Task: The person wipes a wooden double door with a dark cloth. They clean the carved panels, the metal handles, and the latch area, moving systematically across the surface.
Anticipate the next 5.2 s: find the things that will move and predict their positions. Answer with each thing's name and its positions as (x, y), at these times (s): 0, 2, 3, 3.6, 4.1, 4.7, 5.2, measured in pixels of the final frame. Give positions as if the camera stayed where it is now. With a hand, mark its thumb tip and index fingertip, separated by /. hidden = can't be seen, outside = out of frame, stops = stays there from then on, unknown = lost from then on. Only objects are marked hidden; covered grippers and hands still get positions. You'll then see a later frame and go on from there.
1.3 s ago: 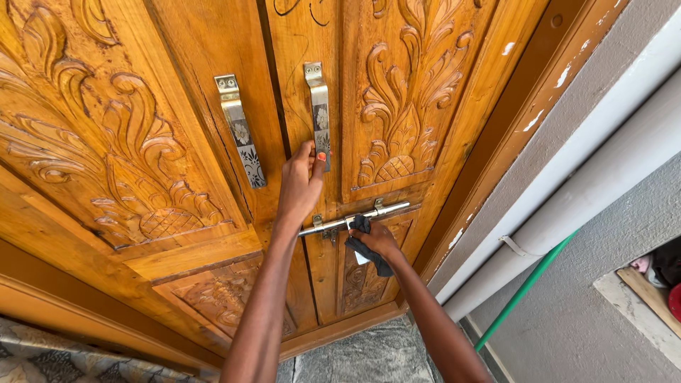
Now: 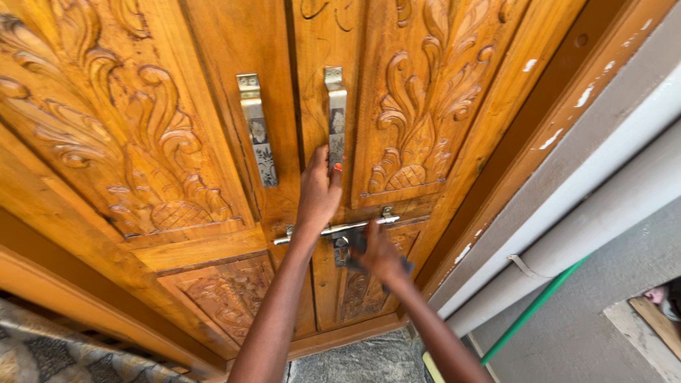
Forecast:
dark grey cloth: (367, 253) outside outside outside outside outside outside
left hand: (338, 163)/(331, 146) (336, 29)/outside (329, 24)/outside (342, 30)/outside outside outside outside
right hand: (350, 250)/(369, 229) outside outside outside outside outside unknown

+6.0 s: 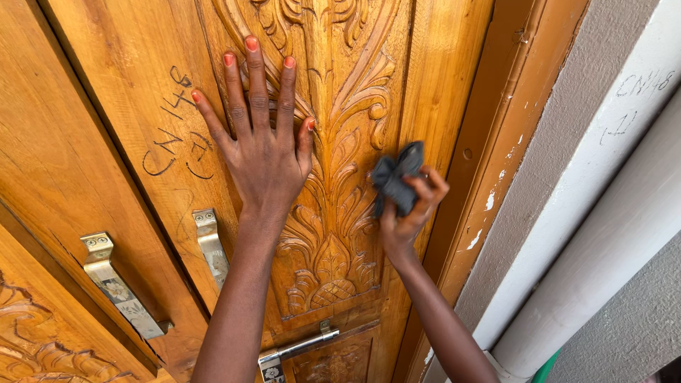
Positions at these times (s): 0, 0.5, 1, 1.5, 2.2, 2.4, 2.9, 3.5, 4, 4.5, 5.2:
dark grey cloth: (397, 179) (419, 47) (421, 129) (428, 90) (432, 43) (419, 107) (399, 123) (411, 44) (399, 199) (387, 113) (407, 155)
left hand: (311, 115)/(288, 62) (307, 116)/(280, 66) (306, 119)/(279, 69) (305, 117)/(277, 65) (301, 120)/(274, 74) (297, 118)/(269, 72) (297, 118)/(272, 72) (298, 119)/(271, 73) (301, 120)/(271, 77) (276, 117)/(259, 84) (271, 118)/(258, 93)
right hand: (391, 187)/(404, 173) (431, 32)/outside (423, 145)/(426, 116) (437, 114)/(434, 69) (445, 41)/(456, 7) (426, 133)/(428, 93) (403, 137)/(407, 108) (411, 42)/(433, 18) (393, 202)/(398, 185) (395, 129)/(392, 99) (411, 164)/(425, 139)

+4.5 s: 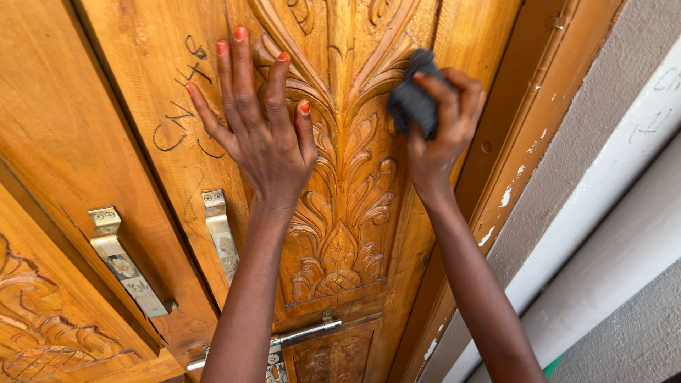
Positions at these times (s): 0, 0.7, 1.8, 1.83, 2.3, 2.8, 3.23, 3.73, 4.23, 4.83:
dark grey cloth: (415, 98) (433, 144) (338, 112) (340, 112) (275, 138) (248, 127) (224, 118) (197, 84) (166, 12) (310, 89)
left hand: (299, 95)/(283, 59) (293, 96)/(282, 69) (263, 117)/(256, 89) (261, 117)/(254, 89) (226, 126)/(201, 96) (179, 143)/(162, 101) (128, 166)/(118, 118) (172, 196)/(160, 138) (160, 187)/(149, 137) (226, 152)/(196, 117)
right hand: (421, 115)/(422, 83) (436, 154)/(454, 128) (346, 136)/(334, 116) (346, 132)/(333, 112) (288, 155)/(264, 136) unknown

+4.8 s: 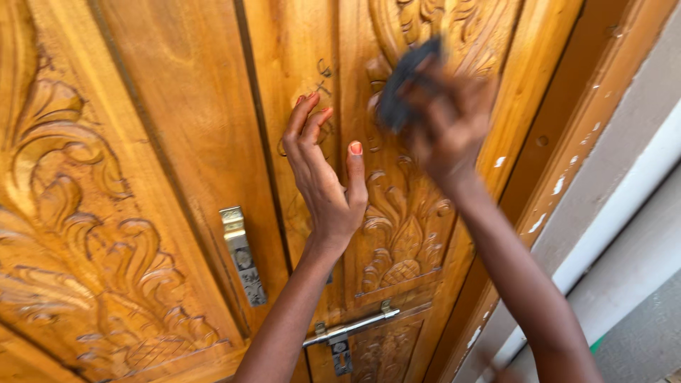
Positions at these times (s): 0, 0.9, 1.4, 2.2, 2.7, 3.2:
dark grey cloth: (410, 85) (506, 179) outside (579, 74) (492, 240) (591, 78)
left hand: (355, 141)/(329, 111) (516, 108)/(542, 67) (517, 93)/(540, 37) (530, 103)/(544, 41) (508, 107)/(541, 62) (508, 95)/(514, 89)
right hand: (424, 109)/(418, 95) (488, 196)/(495, 176) outside (574, 97)/(569, 74) (492, 257)/(483, 242) (581, 81)/(584, 77)

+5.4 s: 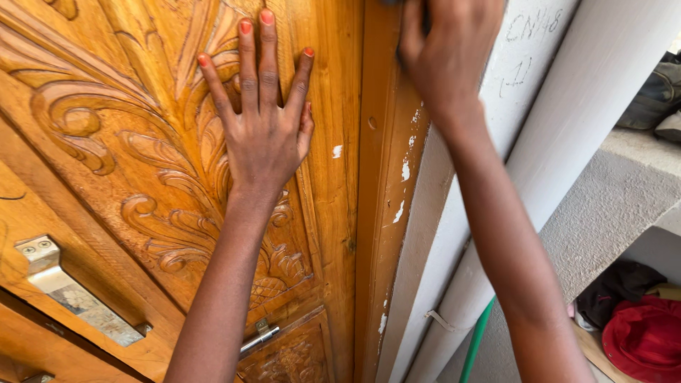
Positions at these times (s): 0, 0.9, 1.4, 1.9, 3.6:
dark grey cloth: (392, 3) (379, 202) (376, 136) (371, 32) (415, 19)
left hand: (292, 109)/(306, 55) (308, 111)/(317, 55) (291, 114)/(304, 63) (295, 113)/(302, 58) (288, 116)/(294, 68)
right hand: (417, 5)/(425, 2) (378, 223)/(371, 205) unknown

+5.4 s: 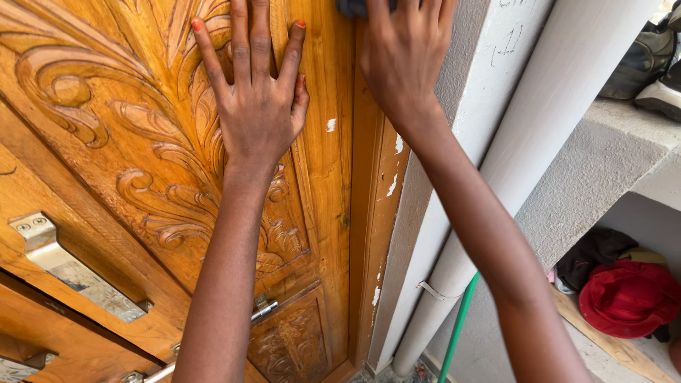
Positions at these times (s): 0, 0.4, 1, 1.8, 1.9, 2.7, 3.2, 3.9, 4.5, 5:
dark grey cloth: (360, 7) (359, 110) (337, 114) (339, 189) (335, 165) (307, 141) (296, 162) (280, 172) (248, 204) (211, 175)
left hand: (288, 86)/(292, 45) (296, 89)/(299, 41) (306, 83)/(300, 41) (292, 81)/(289, 42) (282, 84)/(289, 40) (258, 140)/(249, 102) (137, 140)/(76, 90) (148, 147)/(79, 101) (152, 143)/(81, 99) (145, 145)/(67, 106)
right hand: (391, 19)/outside (368, 139)/(348, 120) (327, 147)/(322, 115) (331, 204)/(327, 181) (331, 183)/(323, 158) (304, 158)/(303, 138) (292, 178)/(289, 169) (277, 194)/(267, 175) (246, 215)/(237, 204) (218, 188)/(198, 173)

